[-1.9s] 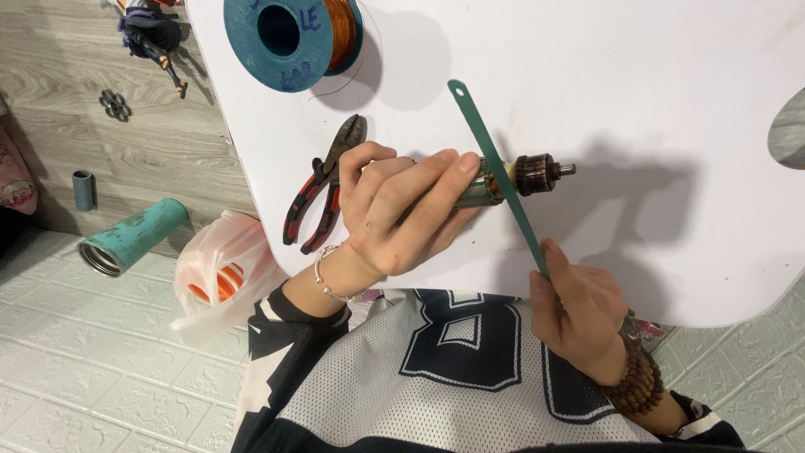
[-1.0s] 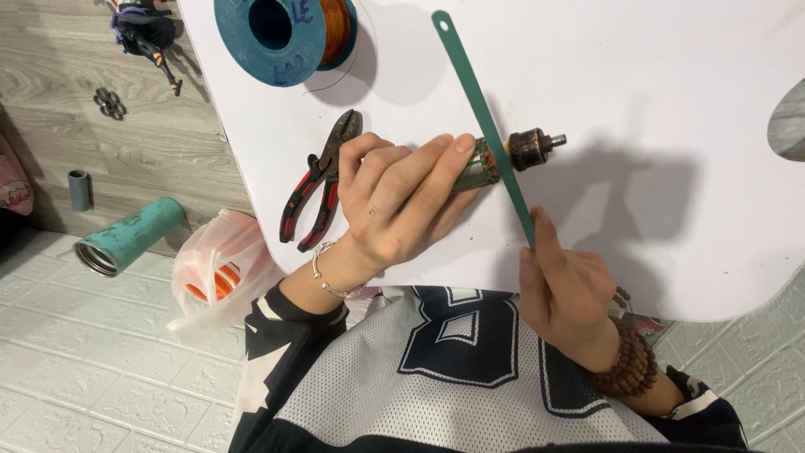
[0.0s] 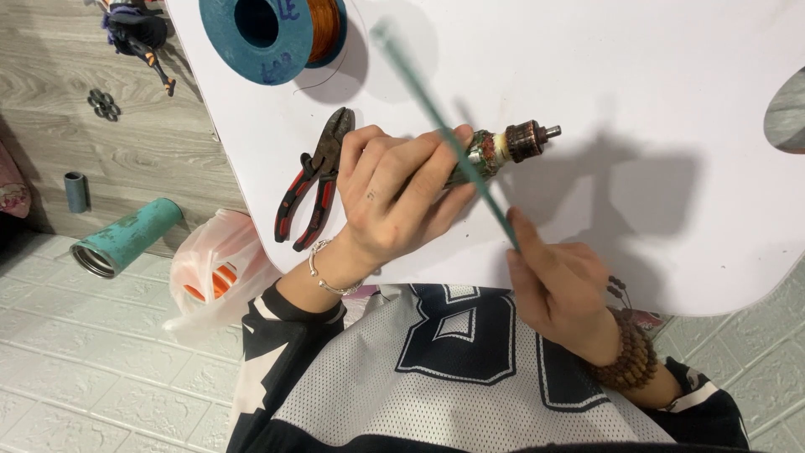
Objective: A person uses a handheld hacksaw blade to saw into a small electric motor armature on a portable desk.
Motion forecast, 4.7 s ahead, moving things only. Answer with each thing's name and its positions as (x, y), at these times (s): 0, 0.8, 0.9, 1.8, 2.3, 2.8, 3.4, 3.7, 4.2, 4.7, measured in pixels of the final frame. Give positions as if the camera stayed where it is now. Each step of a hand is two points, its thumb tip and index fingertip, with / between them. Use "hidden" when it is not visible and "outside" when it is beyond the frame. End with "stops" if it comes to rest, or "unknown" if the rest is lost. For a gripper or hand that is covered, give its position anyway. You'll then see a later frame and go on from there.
green hacksaw blade: (458, 150) (493, 141) (496, 146) (481, 104) (490, 120) (493, 124) (495, 108) (492, 102) stops
electric motor armature: (464, 159) (467, 161) (465, 152) (460, 129) (463, 129) (467, 132) stops
left hand: (489, 166)/(465, 132) (490, 168)/(466, 131) (487, 165)/(464, 125) (478, 142)/(460, 97) (475, 137)/(464, 97) (478, 137)/(468, 96) (484, 141)/(472, 95) (484, 142)/(471, 97) (483, 144)/(469, 98) (483, 149)/(470, 103)
right hand: (516, 247)/(520, 210) (535, 245)/(541, 210) (534, 245)/(541, 210) (520, 217)/(527, 174) (519, 226)/(527, 181) (520, 232)/(528, 187) (516, 217)/(529, 169) (511, 203)/(521, 153) (511, 205)/(520, 158) (513, 211)/(520, 168)

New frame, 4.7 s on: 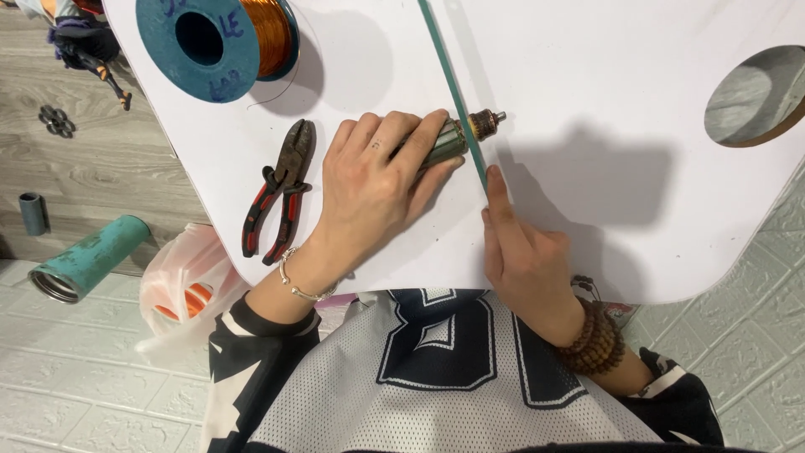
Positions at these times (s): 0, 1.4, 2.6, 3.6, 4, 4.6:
green hacksaw blade: (459, 106) (454, 110) (455, 102) (452, 104) (466, 120) (472, 125)
right hand: (491, 214)/(496, 172) (487, 215)/(495, 175) (484, 210)/(493, 169) (488, 204)/(496, 165) (502, 221)/(510, 180) (509, 230)/(510, 187)

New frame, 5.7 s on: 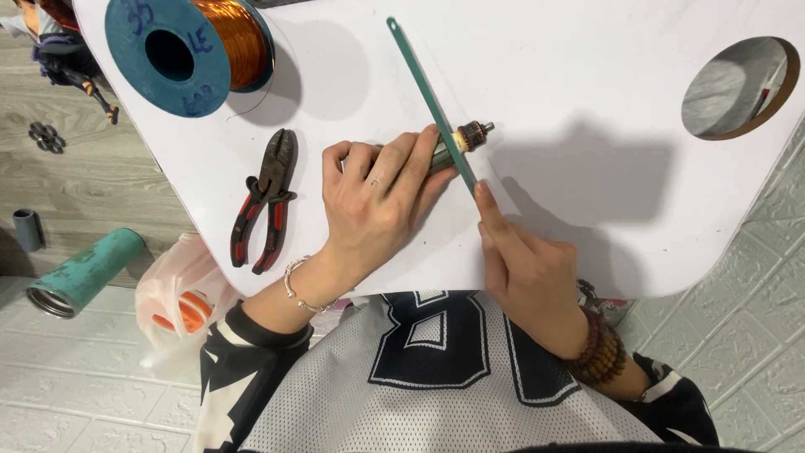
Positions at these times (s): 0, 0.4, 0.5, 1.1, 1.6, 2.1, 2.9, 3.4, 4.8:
green hacksaw blade: (441, 123) (441, 112) (445, 118) (436, 114) (432, 105) (438, 105) (440, 118) stops
right hand: (489, 226)/(482, 182) (487, 220)/(482, 171) (491, 225)/(483, 176) (485, 212)/(472, 171) (477, 204)/(463, 163) (482, 208)/(468, 166) (483, 219)/(468, 178) stops

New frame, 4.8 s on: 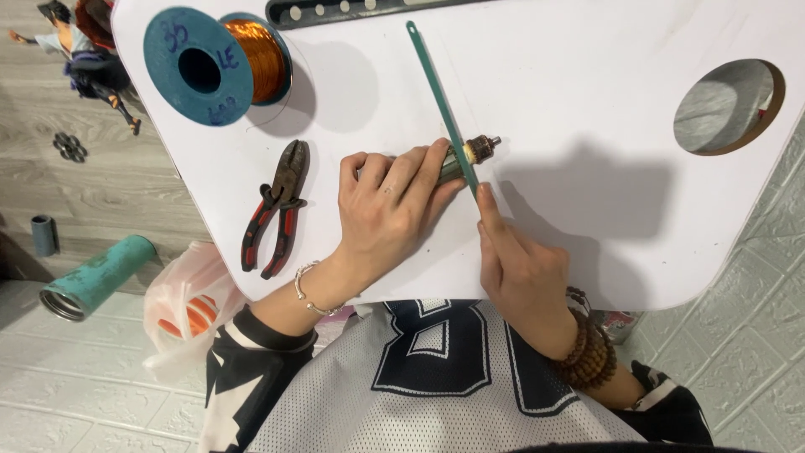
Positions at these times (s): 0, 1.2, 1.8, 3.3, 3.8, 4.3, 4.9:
green hacksaw blade: (450, 126) (446, 121) (470, 125) (431, 163) (427, 172) (428, 168) (419, 179)
electric motor armature: (447, 166) (447, 170) (449, 169) (424, 184) (426, 190) (424, 189) (423, 197)
left hand: (461, 173)/(446, 139) (461, 174)/(448, 143) (463, 176)/(449, 142) (456, 195)/(447, 156) (460, 205)/(451, 158) (455, 202)/(450, 156) (454, 205)/(448, 166)
right hand: (489, 221)/(476, 180) (489, 214)/(474, 179) (501, 223)/(494, 181) (493, 217)/(487, 184) (498, 224)/(486, 196) stops

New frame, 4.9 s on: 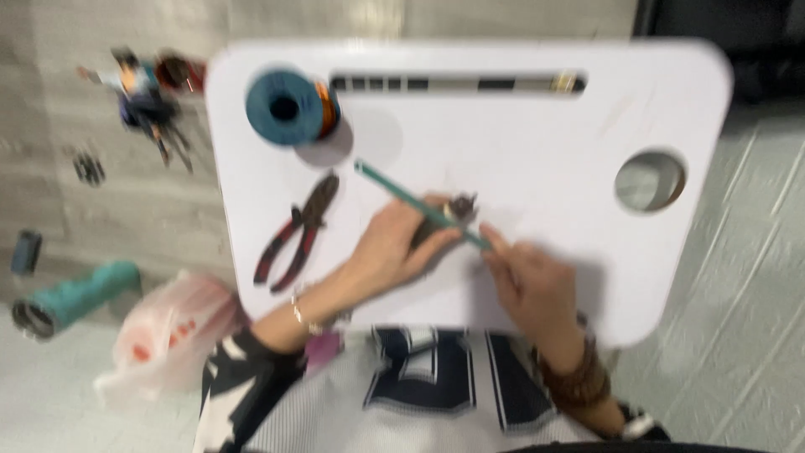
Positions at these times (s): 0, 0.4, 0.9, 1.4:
left hand: (458, 232)/(454, 202) (462, 244)/(460, 211) stops

